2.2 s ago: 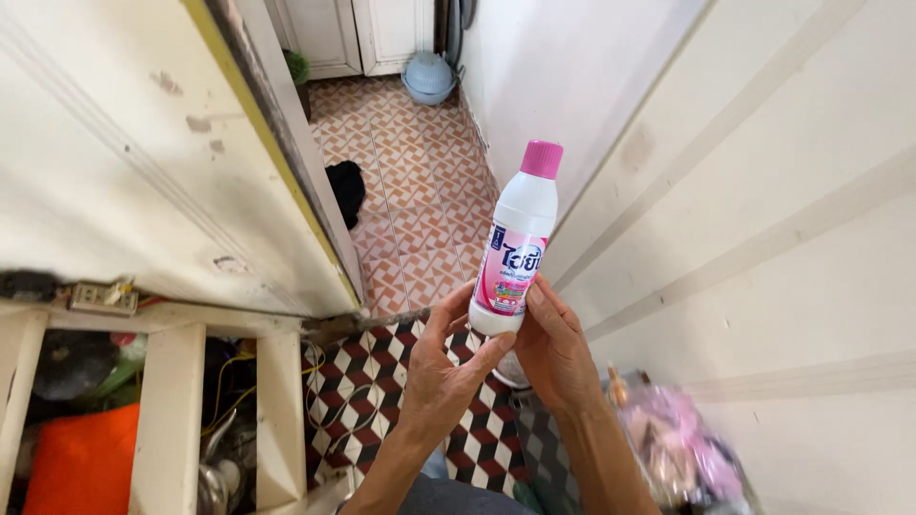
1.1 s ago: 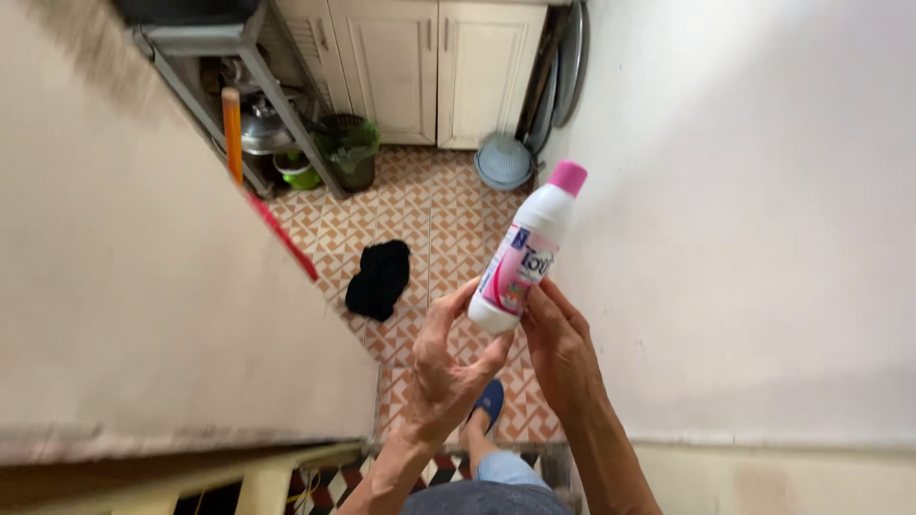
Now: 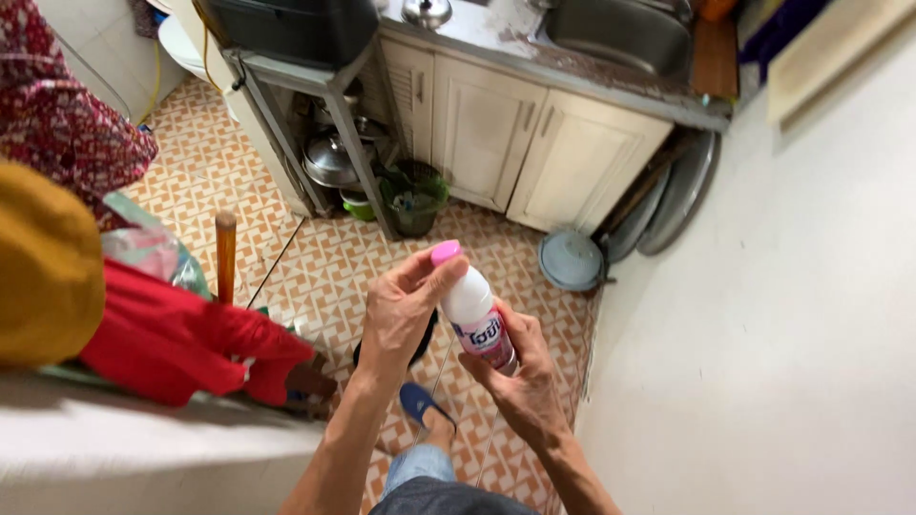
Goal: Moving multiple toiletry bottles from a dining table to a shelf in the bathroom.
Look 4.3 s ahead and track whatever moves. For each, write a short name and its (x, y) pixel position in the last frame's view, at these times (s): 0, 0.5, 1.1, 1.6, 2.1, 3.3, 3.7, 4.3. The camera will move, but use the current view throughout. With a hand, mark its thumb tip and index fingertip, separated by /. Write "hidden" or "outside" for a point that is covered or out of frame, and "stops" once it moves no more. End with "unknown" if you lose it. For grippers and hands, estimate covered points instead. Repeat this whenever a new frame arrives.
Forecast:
white bottle with pink cap: (474, 312) (421, 176) (336, 75) (303, 46) (199, 43) outside outside outside
left hand: (455, 267)/(456, 252) (413, 133)/(407, 120) (287, 5)/(286, 37) (250, 5)/(257, 21) outside/(147, 14) outside outside outside
right hand: (463, 360)/(490, 301) (425, 223)/(431, 170) (357, 57)/(329, 86) (325, 28)/(299, 55) (226, 39)/(216, 56) outside outside outside

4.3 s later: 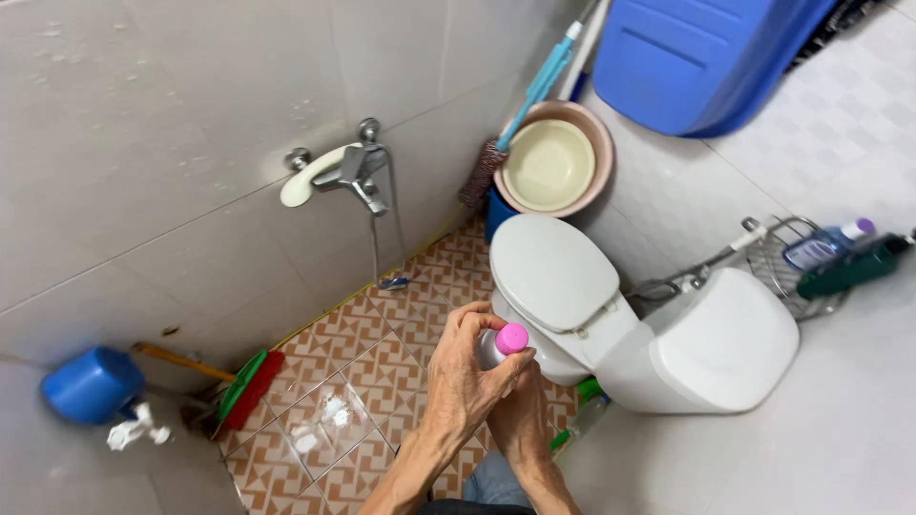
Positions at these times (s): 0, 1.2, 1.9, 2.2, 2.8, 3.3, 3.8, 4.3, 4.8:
white bottle with pink cap: (499, 348) (716, 259) (826, 203) (809, 220) (806, 222) (806, 222) (806, 222) hidden hidden
left hand: (529, 357)/(498, 326) (732, 260)/(728, 229) (831, 210)/(834, 190) (812, 226)/(817, 210) (798, 206)/(795, 195) (749, 279)/(740, 284) (658, 349)/(663, 357) (548, 453)/(561, 468) outside
right hand: (479, 372)/(500, 360) (687, 271)/(719, 267) (786, 219)/(821, 226) (763, 233)/(790, 243) (780, 244)/(813, 257) (747, 287)/(785, 313) (635, 365)/(662, 411) (528, 453)/outside outside

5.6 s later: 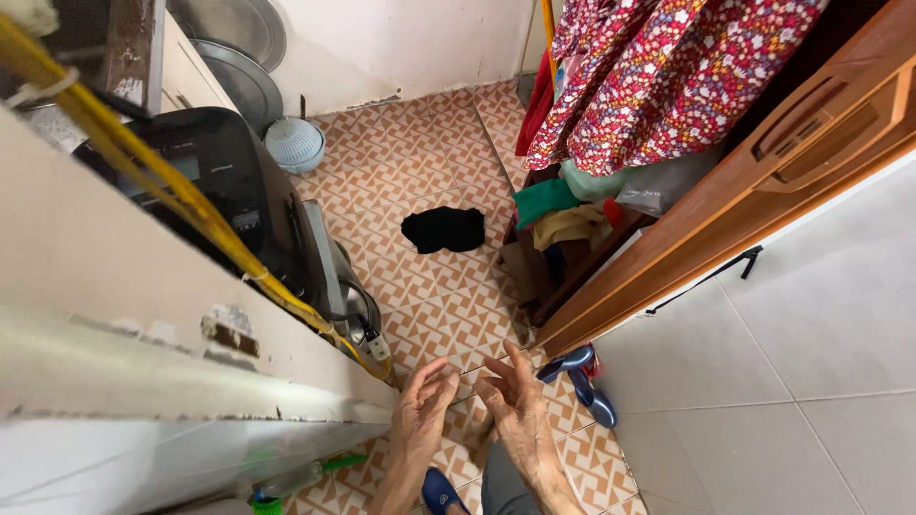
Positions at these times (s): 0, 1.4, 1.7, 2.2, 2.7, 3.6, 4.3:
left hand: (452, 377)/(444, 362) (435, 98)/(428, 101) (407, 40)/(401, 43) (406, 17)/(403, 22) outside outside outside
right hand: (484, 387)/(508, 344) (453, 102)/(467, 87) (440, 54)/(457, 40) (432, 22)/(455, 18) outside outside outside

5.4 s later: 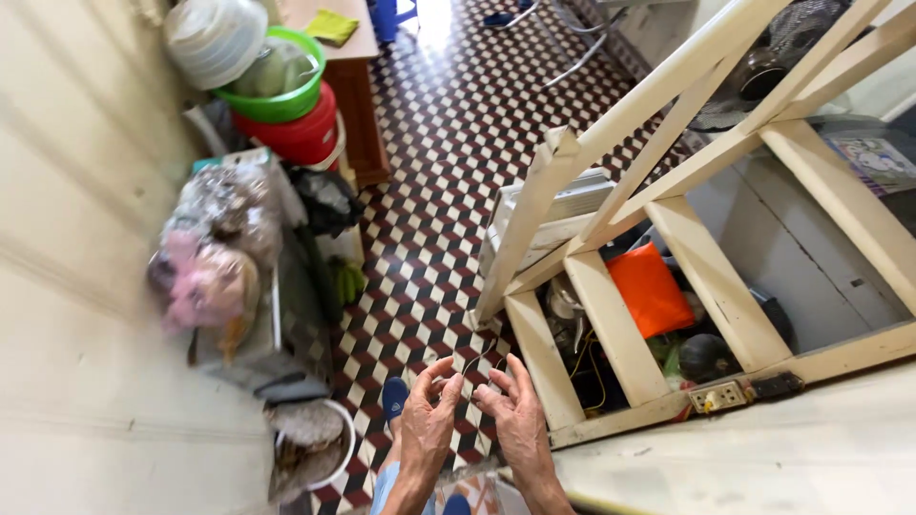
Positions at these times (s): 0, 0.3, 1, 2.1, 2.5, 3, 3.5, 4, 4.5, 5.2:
left hand: (458, 379)/(450, 361) (422, 266)/(417, 258) (401, 118)/(399, 119) outside outside outside outside outside outside outside
right hand: (482, 389)/(509, 356) (449, 273)/(476, 257) (411, 122)/(434, 125) outside outside outside outside outside outside outside

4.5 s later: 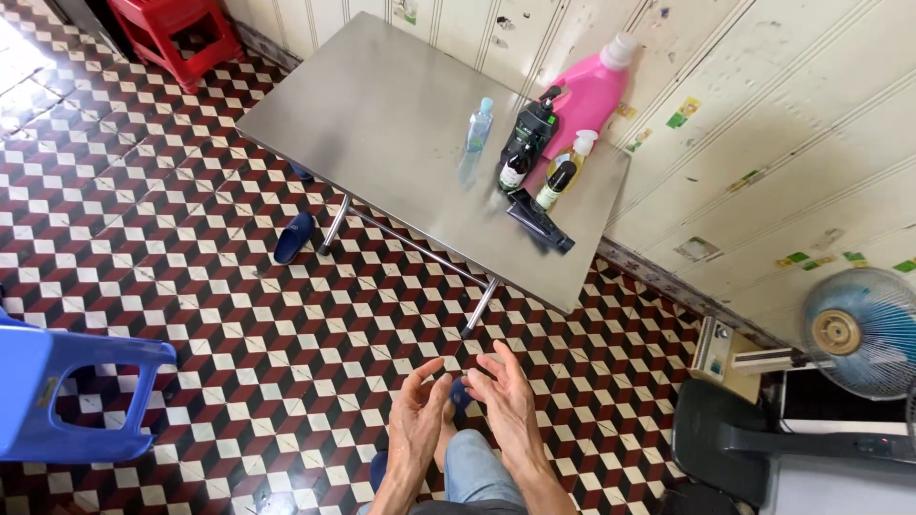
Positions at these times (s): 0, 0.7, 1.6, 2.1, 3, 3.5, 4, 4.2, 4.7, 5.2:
dark grey X-Men pump bottle: (532, 129) (532, 129) (532, 129) (532, 129) (537, 128) (540, 93) (569, 69) (571, 150) (526, 364) outside
left hand: (446, 379)/(439, 365) (496, 211)/(492, 211) (515, 121)/(512, 126) (519, 104)/(517, 106) (538, 111)/(545, 96) (550, 77)/(547, 64) (581, 48)/(592, 21) (574, 124)/(601, 101) (542, 329)/(587, 352) outside
right hand: (474, 369)/(498, 343) (537, 207)/(542, 207) (562, 146)/(561, 159) (548, 129)/(549, 142) (549, 135)/(548, 154) (548, 159)/(549, 175) (551, 167)/(560, 181) (551, 179)/(589, 199) (520, 344)/(552, 377) outside

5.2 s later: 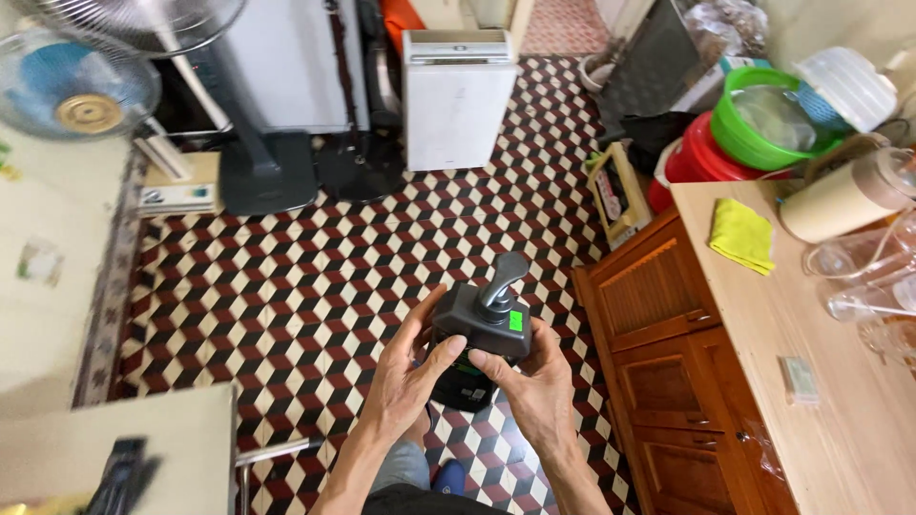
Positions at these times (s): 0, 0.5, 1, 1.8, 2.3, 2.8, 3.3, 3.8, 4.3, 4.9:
dark grey X-Men pump bottle: (474, 343) (497, 215) (544, 148) (632, 31) outside outside outside outside outside outside
left hand: (459, 344)/(443, 293) (491, 216)/(478, 167) (543, 133)/(531, 104) (623, 24)/(604, 26) outside outside outside outside outside outside
right hand: (476, 356)/(499, 327) (489, 223)/(524, 201) (540, 144)/(568, 134) outside outside outside outside outside outside outside

